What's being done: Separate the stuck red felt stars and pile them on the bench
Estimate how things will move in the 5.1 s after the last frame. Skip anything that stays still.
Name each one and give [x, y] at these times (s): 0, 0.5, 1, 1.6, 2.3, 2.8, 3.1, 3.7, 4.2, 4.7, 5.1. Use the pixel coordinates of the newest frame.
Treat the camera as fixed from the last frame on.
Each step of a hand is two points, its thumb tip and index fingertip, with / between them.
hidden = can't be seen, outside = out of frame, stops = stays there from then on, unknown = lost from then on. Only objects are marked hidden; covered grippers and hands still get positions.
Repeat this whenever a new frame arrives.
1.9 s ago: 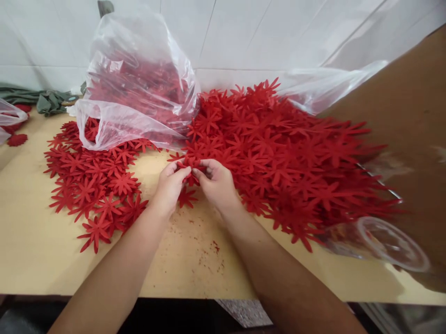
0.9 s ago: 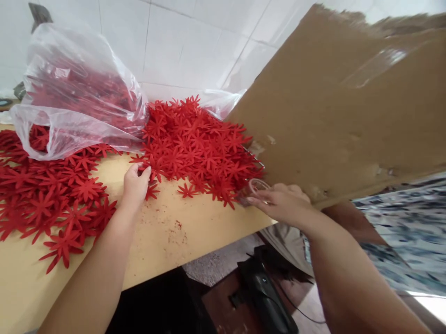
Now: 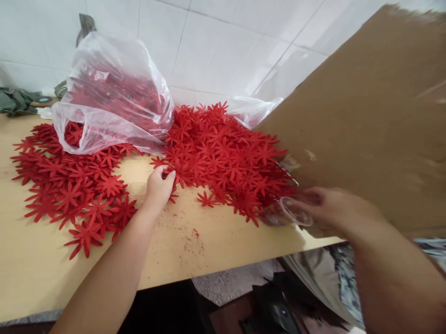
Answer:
stack of red felt stars: [166, 172] [162, 167] [174, 163] [173, 163] [172, 166] [175, 163] [172, 162] [166, 163] [168, 168] [175, 170] [170, 170]
left hand: [173, 172]/[173, 170] [164, 167]/[166, 166] [176, 165]/[172, 164] [170, 166]/[170, 168] [173, 162]/[171, 160] [187, 164]/[174, 159] [173, 161]/[167, 160] [168, 160]/[164, 161] [174, 167]/[170, 165] [190, 170]/[181, 169] [179, 171]/[178, 173]
right hand: [282, 199]/[298, 201] [168, 170]/[167, 169] [178, 164]/[178, 165] [179, 162]/[178, 159] [185, 158]/[187, 165] [184, 155]/[188, 168] [178, 164]/[174, 167] [184, 158]/[186, 162] [188, 155]/[186, 164] [186, 156]/[185, 163] [193, 150]/[195, 164]

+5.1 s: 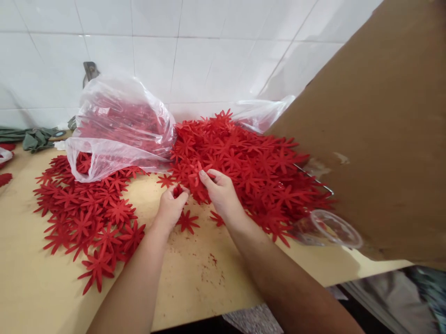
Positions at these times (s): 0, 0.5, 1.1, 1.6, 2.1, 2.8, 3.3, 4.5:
stack of red felt stars: [178, 191] [175, 190] [173, 189] [184, 191] [181, 193] [178, 201] [171, 201] [169, 201]
small bunch of red felt stars: [197, 176] [210, 174] [201, 181] [197, 185] [200, 182] [195, 192] [232, 139] hidden
left hand: [188, 192]/[186, 193] [185, 189]/[183, 190] [181, 192]/[178, 188] [188, 183]/[186, 189] [185, 183]/[179, 188] [176, 187]/[174, 192] [171, 184]/[173, 189] [149, 178]/[170, 180]
right hand: [199, 171]/[204, 183] [214, 166]/[217, 179] [195, 181]/[201, 180] [184, 184]/[194, 189] [204, 173]/[206, 183] [185, 193]/[186, 192] [226, 136]/[230, 132] [168, 212]/[163, 198]

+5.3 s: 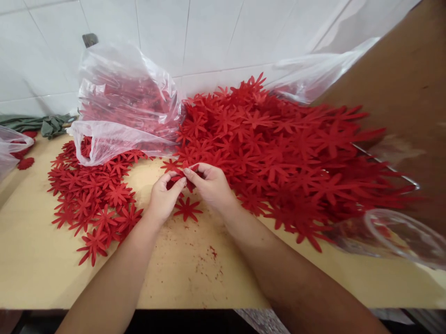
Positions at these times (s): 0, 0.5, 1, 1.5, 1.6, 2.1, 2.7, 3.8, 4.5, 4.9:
stack of red felt stars: [179, 178] [177, 175] [179, 178] [177, 174] [177, 173] [163, 171] [171, 172] [180, 174] [177, 172] [176, 172]
small bunch of red felt stars: hidden hidden hidden hidden hidden [180, 175] [207, 165] [198, 174] [195, 176] [193, 175]
left hand: [186, 180]/[184, 175] [180, 177]/[179, 173] [182, 178]/[179, 179] [183, 174]/[181, 171] [182, 174]/[179, 172] [166, 170]/[163, 172] [176, 171]/[172, 179] [184, 174]/[181, 174] [181, 170]/[175, 180] [175, 169]/[171, 174]
right hand: [181, 170]/[185, 177] [179, 175]/[182, 175] [180, 173]/[186, 179] [179, 175]/[185, 183] [179, 176]/[184, 184] [179, 174]/[185, 186] [201, 161]/[199, 153] [184, 172]/[188, 176] [179, 174]/[186, 183] [178, 176]/[181, 180]

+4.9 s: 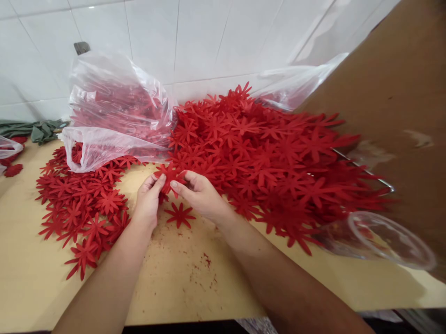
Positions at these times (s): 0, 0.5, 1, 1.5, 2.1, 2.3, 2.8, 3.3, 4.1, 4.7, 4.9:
stack of red felt stars: [169, 178] [167, 177] [162, 178] [155, 176] [163, 178] [164, 180] [172, 179] [161, 178] [170, 182] [171, 178] [172, 176]
small bunch of red felt stars: [185, 181] [181, 180] [181, 175] [200, 167] [229, 118] hidden hidden hidden hidden hidden hidden
small bunch of red felt stars: hidden hidden hidden hidden hidden hidden hidden [178, 177] [184, 183] [187, 178] [186, 179]
left hand: [167, 175]/[164, 180] [165, 175]/[163, 178] [161, 173]/[158, 177] [157, 173]/[152, 179] [172, 178]/[168, 179] [172, 178]/[168, 179] [172, 179]/[169, 179] [161, 175]/[157, 177] [168, 176]/[167, 178] [177, 178]/[175, 182] [174, 177]/[173, 179]
right hand: [169, 183]/[173, 186] [168, 182]/[176, 182] [179, 173]/[182, 179] [200, 162]/[198, 168] [210, 128]/[222, 113] [172, 169]/[172, 166] [174, 179]/[177, 185] [171, 182]/[179, 184] [168, 182]/[164, 177] [174, 174]/[180, 187] [168, 180]/[172, 185]

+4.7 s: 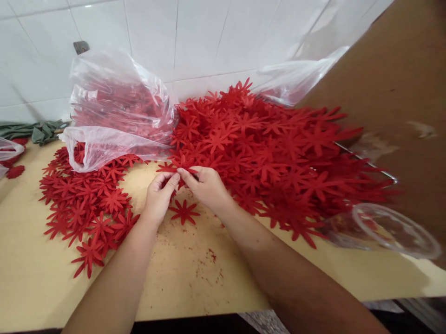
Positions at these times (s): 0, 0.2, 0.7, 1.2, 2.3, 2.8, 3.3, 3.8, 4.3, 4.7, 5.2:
stack of red felt stars: [174, 175] [175, 173] [161, 174] [150, 175] [175, 175] [180, 179] [174, 179] [167, 174] [176, 176] stops
small bunch of red felt stars: [191, 175] [190, 176] [180, 176] [180, 178] [194, 164] [202, 161] [213, 153] [195, 163] [191, 177] [191, 173] [192, 173]
left hand: [180, 176]/[179, 179] [178, 175]/[176, 176] [160, 170]/[157, 176] [150, 168]/[146, 174] [176, 174]/[171, 180] [181, 177]/[178, 182] [177, 175]/[172, 179] [170, 172]/[165, 177] [174, 172]/[173, 183] [176, 172]/[178, 174] [173, 174]/[170, 172]
right hand: [177, 171]/[183, 184] [172, 178]/[175, 182] [174, 179]/[183, 187] [181, 177]/[189, 185] [185, 165]/[192, 166] [195, 158]/[202, 160] [206, 150]/[214, 154] [192, 160]/[194, 159] [172, 179]/[172, 181] [182, 170]/[188, 181] [179, 173]/[181, 180]

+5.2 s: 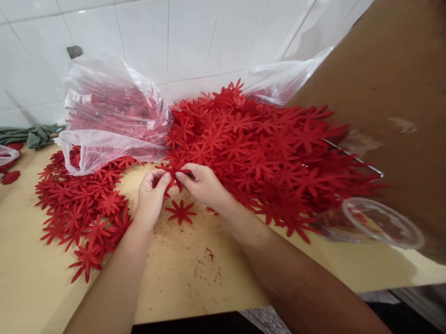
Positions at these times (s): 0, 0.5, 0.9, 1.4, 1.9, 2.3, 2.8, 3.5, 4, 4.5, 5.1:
stack of red felt stars: [171, 176] [168, 182] [170, 175] [157, 176] [157, 176] [174, 181] [158, 174] [164, 188] [169, 184] [170, 179] [166, 181]
small bunch of red felt stars: [187, 173] [186, 173] [183, 174] [177, 172] [188, 167] [187, 172] [191, 164] [204, 155] hidden hidden hidden
left hand: [168, 175]/[166, 173] [178, 180]/[177, 173] [170, 175]/[168, 177] [156, 169]/[153, 176] [158, 169]/[154, 175] [175, 177]/[173, 181] [158, 169]/[152, 174] [167, 176]/[165, 179] [171, 174]/[171, 176] [174, 178]/[172, 184] [173, 177]/[171, 171]
right hand: [175, 174]/[177, 181] [174, 172]/[182, 183] [170, 180]/[174, 179] [174, 175]/[181, 176] [186, 161]/[192, 164] [172, 171]/[180, 179] [189, 155]/[191, 165] [191, 162]/[191, 144] [181, 167]/[185, 174] [171, 171]/[179, 181] [169, 173]/[177, 183]

